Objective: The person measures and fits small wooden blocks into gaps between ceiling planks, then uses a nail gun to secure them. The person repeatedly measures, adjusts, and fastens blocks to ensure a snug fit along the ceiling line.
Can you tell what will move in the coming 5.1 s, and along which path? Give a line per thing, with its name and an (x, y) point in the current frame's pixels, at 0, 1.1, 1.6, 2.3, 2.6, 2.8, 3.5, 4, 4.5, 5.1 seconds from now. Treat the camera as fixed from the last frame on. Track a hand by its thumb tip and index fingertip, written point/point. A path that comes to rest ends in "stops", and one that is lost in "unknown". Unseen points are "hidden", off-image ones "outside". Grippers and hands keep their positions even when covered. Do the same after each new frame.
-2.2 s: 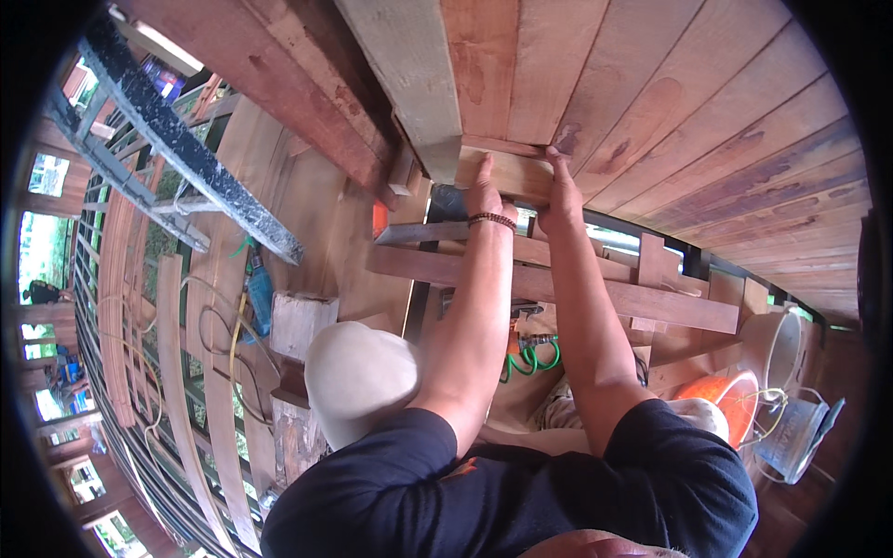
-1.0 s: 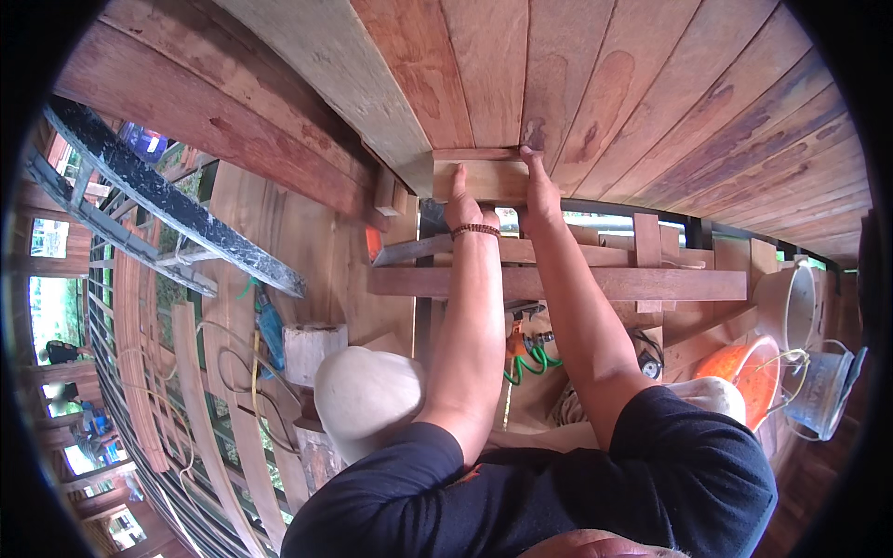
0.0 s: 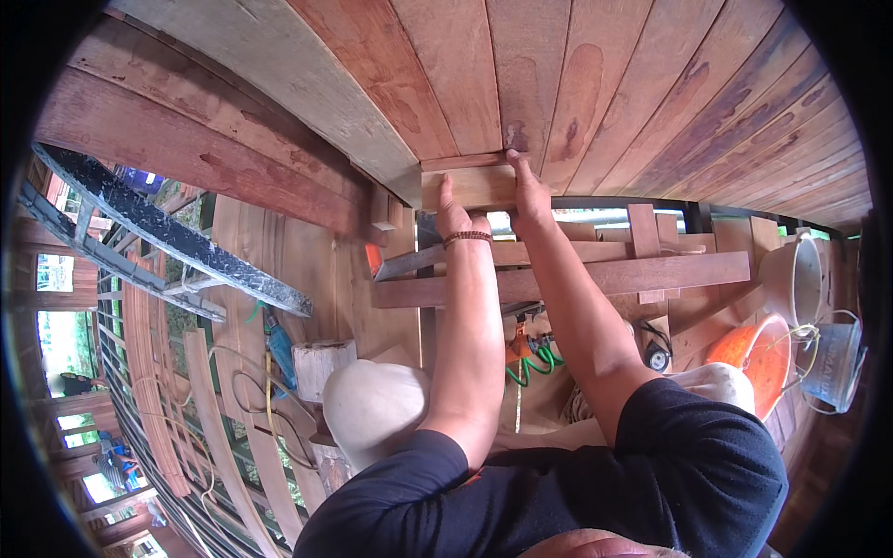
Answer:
pale wooden block with reddish strip: (469, 183) (469, 185) (469, 182) (436, 203) (416, 200) (410, 202) (443, 213) (441, 214) stops
left hand: (442, 171)/(448, 172) (445, 173)/(452, 174) (444, 170)/(451, 173) (410, 195)/(418, 192) (385, 192)/(395, 194) (384, 196)/(389, 197) (419, 206)/(430, 205) (416, 206)/(425, 205) stops
right hand: (511, 152)/(506, 168) (511, 156)/(507, 168) (510, 152)/(506, 162) (469, 174)/(469, 183) (444, 169)/(445, 176) (437, 172)/(439, 179) (467, 184)/(463, 193) (462, 196)/(463, 200) stops

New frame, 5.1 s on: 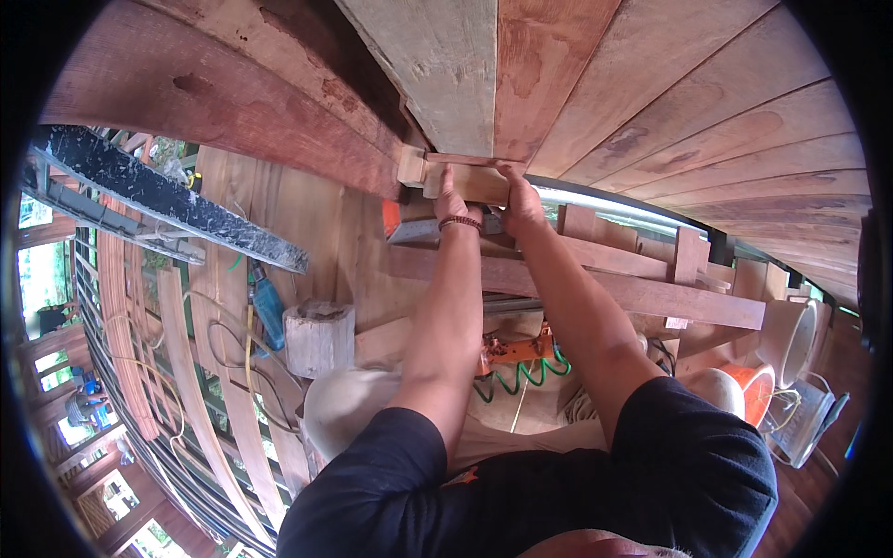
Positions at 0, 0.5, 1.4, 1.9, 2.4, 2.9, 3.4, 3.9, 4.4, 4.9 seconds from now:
steel try square with orange handle: (424, 229) (424, 229) (424, 229) (424, 229) (424, 229) (424, 229) (424, 229) (436, 228) (441, 228) (464, 231)
right hand: (501, 163)/(497, 169) (507, 159)/(498, 162) (499, 160)/(497, 167) (509, 156)/(502, 161) (521, 215)/(535, 210) (678, 331)/(692, 310) (648, 317)/(647, 300) (517, 212)/(522, 209) (526, 203)/(523, 201) (536, 197)/(531, 198)

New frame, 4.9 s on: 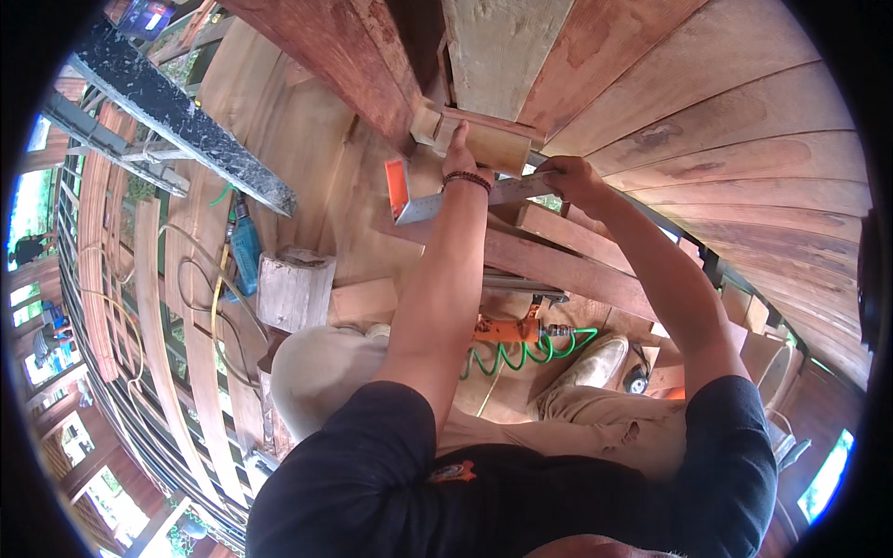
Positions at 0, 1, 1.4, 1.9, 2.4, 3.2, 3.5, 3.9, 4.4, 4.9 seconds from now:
steel try square with orange handle: (467, 198) (606, 337) (513, 349) (585, 211) (532, 162) (565, 208) (570, 222) (583, 231) (597, 225) (623, 194)
left hand: (461, 119)/(466, 120) (457, 118)/(457, 120) (454, 115)/(459, 119) (457, 115)/(461, 117) (448, 125)/(457, 119) (442, 118)/(454, 119) (448, 112)/(450, 120) stops
right hand: (545, 179)/(539, 179) (611, 356)/(612, 312) (528, 375)/(514, 338) (591, 243)/(595, 201) (538, 190)/(543, 148) (599, 225)/(590, 213) (593, 252)/(589, 222) (612, 279)/(633, 249) (632, 254)/(647, 235) (662, 225)/(665, 206)

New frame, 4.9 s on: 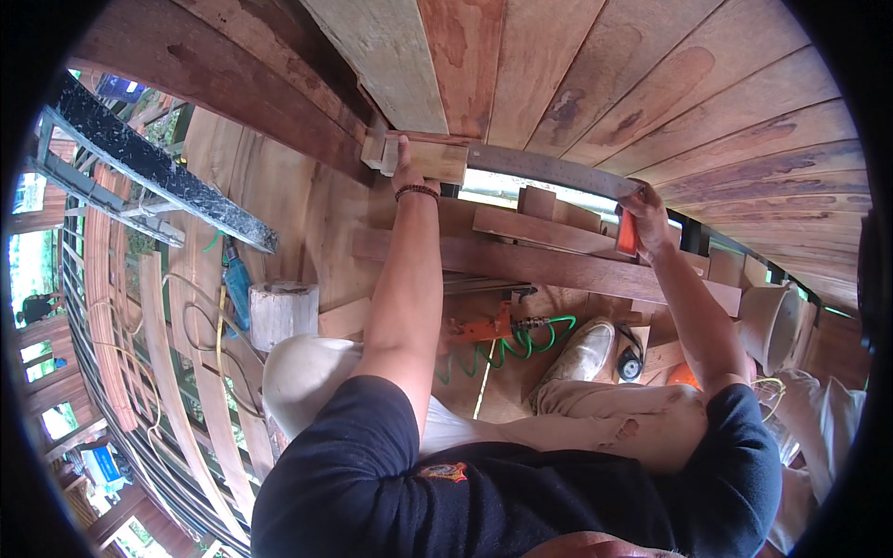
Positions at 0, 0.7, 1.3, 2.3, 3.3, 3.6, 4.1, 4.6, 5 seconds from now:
steel try square with orange handle: (561, 173) (541, 161) (538, 160) (542, 166) (528, 199) (539, 185) (547, 144) stops
right hand: (622, 199)/(623, 180) (598, 183)/(599, 173) (596, 181)/(597, 175) (606, 187)/(600, 185) (595, 218)/(595, 205) (612, 198)/(611, 192) (620, 172)/(621, 162) (618, 168)/(628, 166) (616, 164)/(627, 166)

